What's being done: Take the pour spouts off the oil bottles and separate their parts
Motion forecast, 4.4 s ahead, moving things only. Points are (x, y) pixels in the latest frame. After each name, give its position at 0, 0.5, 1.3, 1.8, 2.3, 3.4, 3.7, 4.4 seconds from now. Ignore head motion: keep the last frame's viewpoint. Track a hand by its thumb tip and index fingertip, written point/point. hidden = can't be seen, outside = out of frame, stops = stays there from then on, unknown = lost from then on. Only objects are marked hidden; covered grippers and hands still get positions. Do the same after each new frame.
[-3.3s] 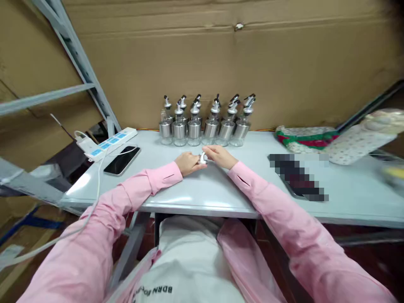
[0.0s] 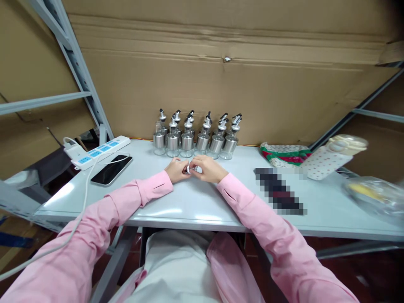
silver pour spout body: (189, 168) (189, 165) (188, 162) (187, 161) (188, 160) (194, 153) (196, 149) (172, 177)
black rubber stopper: hidden (185, 165) (184, 162) (184, 161) (185, 160) (163, 140) (177, 165) (178, 161)
left hand: (191, 174)/(187, 171) (193, 170)/(189, 168) (187, 154)/(186, 166) (187, 153)/(185, 165) (191, 151)/(187, 162) (166, 140)/(166, 145) (178, 165)/(176, 162) (174, 158)/(176, 155)
right hand: (191, 171)/(190, 170) (192, 166)/(190, 164) (191, 164)/(191, 161) (192, 162)/(190, 161) (191, 160)/(192, 161) (195, 155)/(195, 155) (202, 151)/(197, 143) (183, 182)/(177, 171)

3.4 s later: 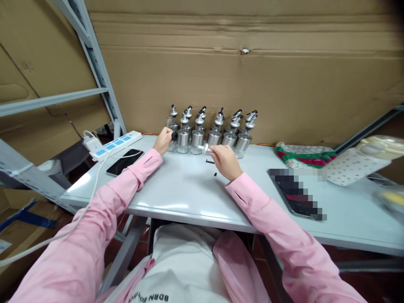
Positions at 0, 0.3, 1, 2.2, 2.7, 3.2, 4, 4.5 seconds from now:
silver pour spout body: (206, 149) (209, 144) (184, 172) stops
black rubber stopper: (174, 136) (187, 161) (188, 157) stops
glass oil bottle with steel sleeve: (183, 139) (183, 139) (183, 139) (183, 139) (183, 135) (204, 173) (204, 179) (207, 179)
silver pour spout body: (184, 120) (184, 120) (184, 120) (184, 120) (187, 116) (214, 148) (210, 156) (212, 152)
black spout lever: hidden hidden hidden hidden hidden (218, 139) (213, 147) (214, 143)
left hand: (177, 136)/(177, 141) (187, 161)/(186, 158) (183, 154)/(186, 152) (184, 148)/(187, 156) (180, 145)/(180, 144) (194, 161)/(190, 149) (215, 190)/(212, 171) (216, 192)/(213, 172)
right hand: (206, 152)/(205, 152) (213, 148)/(208, 140) (193, 178)/(186, 167) (190, 135)/(190, 125) (185, 117)/(186, 111) (212, 152)/(210, 149) (210, 160)/(205, 157) (218, 155)/(208, 153)

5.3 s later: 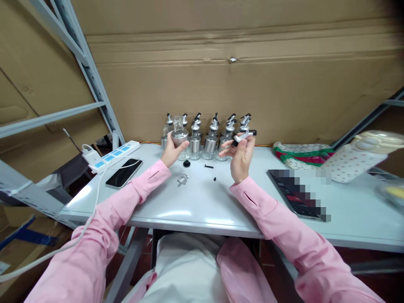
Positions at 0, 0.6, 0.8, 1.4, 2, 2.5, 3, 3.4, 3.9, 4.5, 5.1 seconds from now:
silver pour spout body: (242, 136) (232, 140) (229, 141) (204, 162) (198, 168) (199, 169) (196, 174) (196, 176) (199, 179) stops
black spout lever: (250, 132) (227, 143) (220, 147) (203, 155) (205, 164) (204, 164) (202, 170) (201, 169) (203, 171) (203, 173) hidden
black rubber stopper: (235, 142) (226, 146) (225, 148) (208, 159) (193, 169) (194, 171) (193, 179) (193, 181) (196, 184) stops
left hand: (189, 142)/(179, 134) (187, 146)/(178, 135) (184, 145)/(178, 131) (202, 175)/(198, 163) (195, 173)/(194, 170) (202, 176)/(191, 172) (204, 183)/(195, 175) (204, 182)/(193, 180) (204, 187)/(196, 182) (203, 185)/(197, 183) (205, 190)/(198, 185)
right hand: (245, 139)/(238, 138) (233, 142)/(229, 138) (231, 143)/(225, 140) (201, 165)/(201, 162) (199, 169)/(201, 163) (201, 168)/(200, 163) (200, 174)/(195, 168) (198, 176)/(197, 166) (198, 179)/(205, 173) (203, 172)/(207, 175) (205, 175)/(207, 177)

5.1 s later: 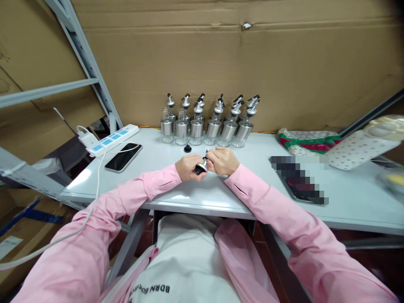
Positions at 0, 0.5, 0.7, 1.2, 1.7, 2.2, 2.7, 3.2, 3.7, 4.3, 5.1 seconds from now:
silver pour spout body: (202, 166) (202, 166) (203, 166) (203, 162) (201, 165) (203, 171) (187, 151) (184, 148) (185, 150) (190, 153) (196, 158)
black spout lever: hidden hidden hidden (208, 155) (206, 159) (212, 156) (217, 149) (219, 151) (211, 150) stops
small black spout cap: hidden hidden hidden hidden hidden (208, 162) (191, 143) (188, 141) (189, 142) (194, 146) (202, 156)
black rubber stopper: (199, 170) (200, 171) (199, 170) (199, 169) (197, 169) hidden hidden hidden hidden hidden (191, 161)
left hand: (207, 174)/(199, 170) (208, 175)/(200, 171) (208, 175)/(199, 170) (210, 172)/(201, 167) (214, 174)/(197, 171) (211, 180)/(201, 174) (193, 157)/(187, 156) (190, 153)/(183, 153) (192, 155)/(184, 155) (193, 158)/(187, 157) (200, 167)/(190, 162)
right hand: (207, 160)/(209, 162) (207, 160)/(208, 163) (207, 160)/(208, 163) (204, 161)/(204, 152) (200, 166)/(203, 158) (215, 149)/(212, 157) (218, 146)/(218, 151) (226, 151)/(221, 152) (218, 152)/(212, 151) (208, 146)/(202, 141) (201, 153)/(198, 153)

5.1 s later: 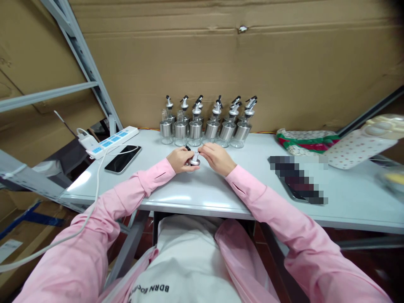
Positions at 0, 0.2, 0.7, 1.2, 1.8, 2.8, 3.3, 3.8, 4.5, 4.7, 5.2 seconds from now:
silver pour spout body: (195, 159) (195, 159) (195, 159) (196, 160) (195, 160) (195, 158) (196, 158) (196, 151) stops
small black spout cap: (201, 157) (203, 160) (209, 167) (203, 173) (219, 158) hidden hidden hidden hidden hidden hidden
black rubber stopper: (190, 162) (190, 162) (191, 163) (192, 164) (190, 163) (191, 160) (191, 162) (193, 155) (199, 148) stops
left hand: (199, 168)/(190, 163) (199, 166)/(191, 161) (197, 164)/(193, 161) (200, 168)/(194, 165) (198, 167)/(192, 164) (198, 165)/(192, 162) (198, 168)/(194, 162) (197, 159)/(193, 153) (195, 154)/(192, 149) (192, 151)/(193, 146) (196, 156)/(192, 151)
right hand: (200, 154)/(197, 154) (201, 152)/(201, 157) (212, 144)/(210, 144) (206, 173)/(202, 171) (221, 160)/(219, 160) (204, 159)/(201, 150) (202, 157)/(195, 153) (200, 154)/(203, 159) (201, 148)/(203, 155) (201, 148)/(203, 157) (199, 148)/(204, 154)

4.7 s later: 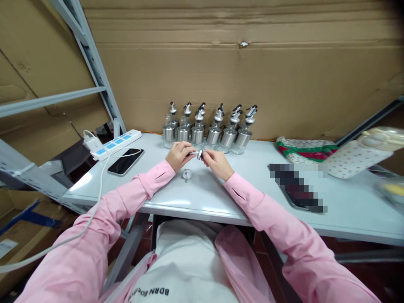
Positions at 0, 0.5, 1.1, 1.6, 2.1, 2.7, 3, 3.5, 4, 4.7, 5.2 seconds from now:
silver pour spout body: (198, 154) (199, 154) (197, 151) (191, 151) (190, 152) (189, 150) (189, 150) (191, 149) (194, 154) (197, 149) (205, 143)
black rubber stopper: (201, 156) (203, 154) (202, 153) (195, 153) (193, 154) (195, 151) (197, 149) (196, 149) (194, 148) (191, 147) (180, 152)
left hand: (194, 155)/(195, 151) (198, 161)/(194, 156) (195, 153)/(193, 148) (189, 152)/(186, 146) (187, 152)/(185, 146) (187, 151)/(186, 149) (188, 151)/(188, 148) (191, 152)/(188, 150) (193, 156)/(197, 150) (187, 148)/(189, 145) (179, 154)/(182, 150)
right hand: (203, 153)/(204, 162) (201, 153)/(206, 159) (203, 146)/(205, 160) (195, 147)/(194, 160) (193, 154)/(194, 157) (196, 155)/(193, 153) (197, 153)/(195, 150) (196, 157)/(194, 148) (197, 152)/(193, 155) (200, 151)/(199, 152) (208, 147)/(203, 137)

